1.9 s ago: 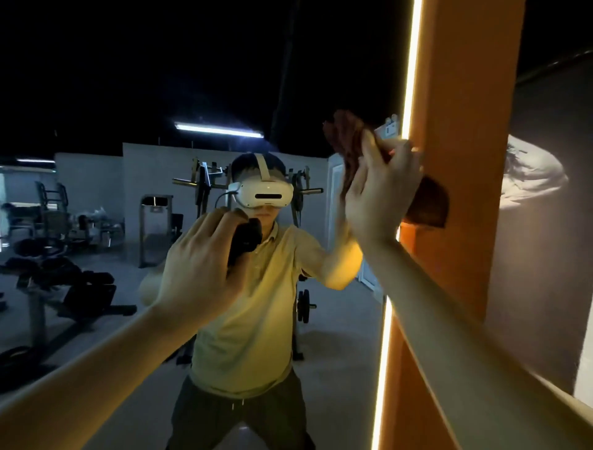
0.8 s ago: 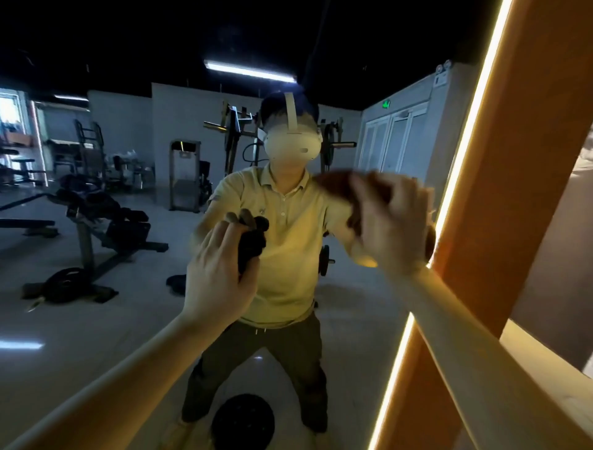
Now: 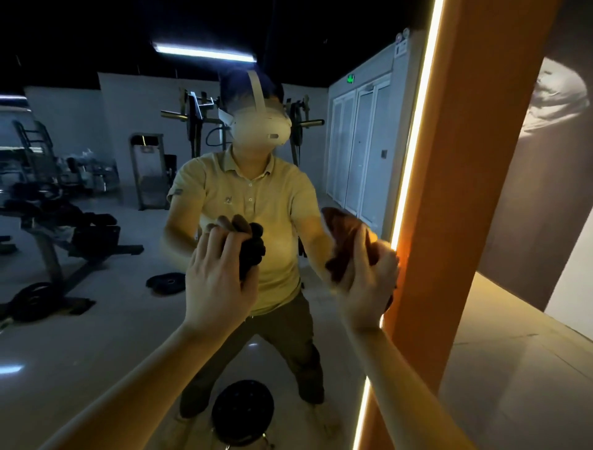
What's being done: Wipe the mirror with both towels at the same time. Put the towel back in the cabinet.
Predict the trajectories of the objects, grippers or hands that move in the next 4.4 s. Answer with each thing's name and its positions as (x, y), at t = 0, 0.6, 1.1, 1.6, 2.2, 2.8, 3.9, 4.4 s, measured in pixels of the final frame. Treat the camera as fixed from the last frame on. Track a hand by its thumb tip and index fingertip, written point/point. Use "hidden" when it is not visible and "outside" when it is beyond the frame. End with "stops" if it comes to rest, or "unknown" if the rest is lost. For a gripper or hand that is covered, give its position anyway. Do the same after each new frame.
dark red towel: (350, 246) (340, 95) outside (219, 15) (359, 210) outside hidden hidden
gray and green towel: (249, 254) (197, 265) (167, 174) (148, 175) (261, 248) (300, 443) hidden hidden
left hand: (251, 260)/(243, 243) (194, 271)/(190, 248) (162, 171)/(159, 156) (145, 167)/(143, 153) (274, 255)/(267, 242) (321, 416)/(325, 427) unknown
right hand: (349, 249)/(364, 226) (345, 119)/(369, 104) (311, 12)/outside (200, 11)/outside (350, 210)/(347, 181) (373, 448)/(353, 436) unknown

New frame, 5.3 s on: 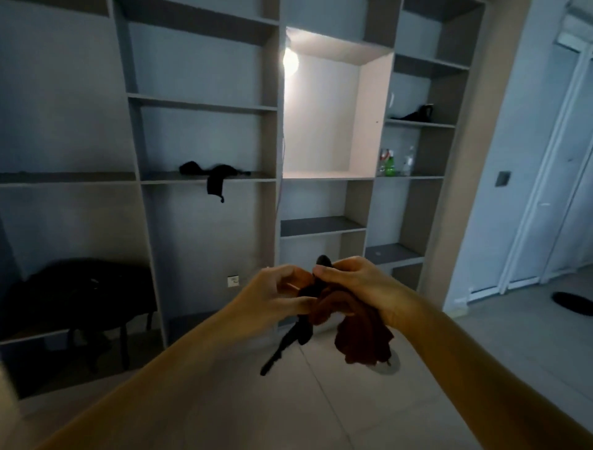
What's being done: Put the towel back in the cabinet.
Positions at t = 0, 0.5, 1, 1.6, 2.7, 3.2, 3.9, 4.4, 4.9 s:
dark red towel: (357, 325) (406, 242) (384, 198) (354, 173) (338, 162) (344, 154) (351, 156) (345, 180) (343, 178)
gray and green towel: (304, 311) (349, 234) (341, 197) (325, 172) (315, 172) stops
left hand: (318, 301)/(317, 287) (340, 212)/(342, 214) (332, 180)/(329, 186) (313, 161)/(313, 164) (331, 153)/(327, 158) (341, 148)/(341, 148) (345, 149)/(342, 151) (340, 170)/(337, 171) (341, 176)/(333, 173)
right hand: (314, 269)/(312, 283) (375, 226)/(372, 225) (365, 186)/(365, 188) (343, 165)/(342, 165) (333, 154)/(330, 155) (354, 147)/(352, 146) (363, 147)/(360, 148) (353, 168)/(350, 169) (347, 174)/(347, 173)

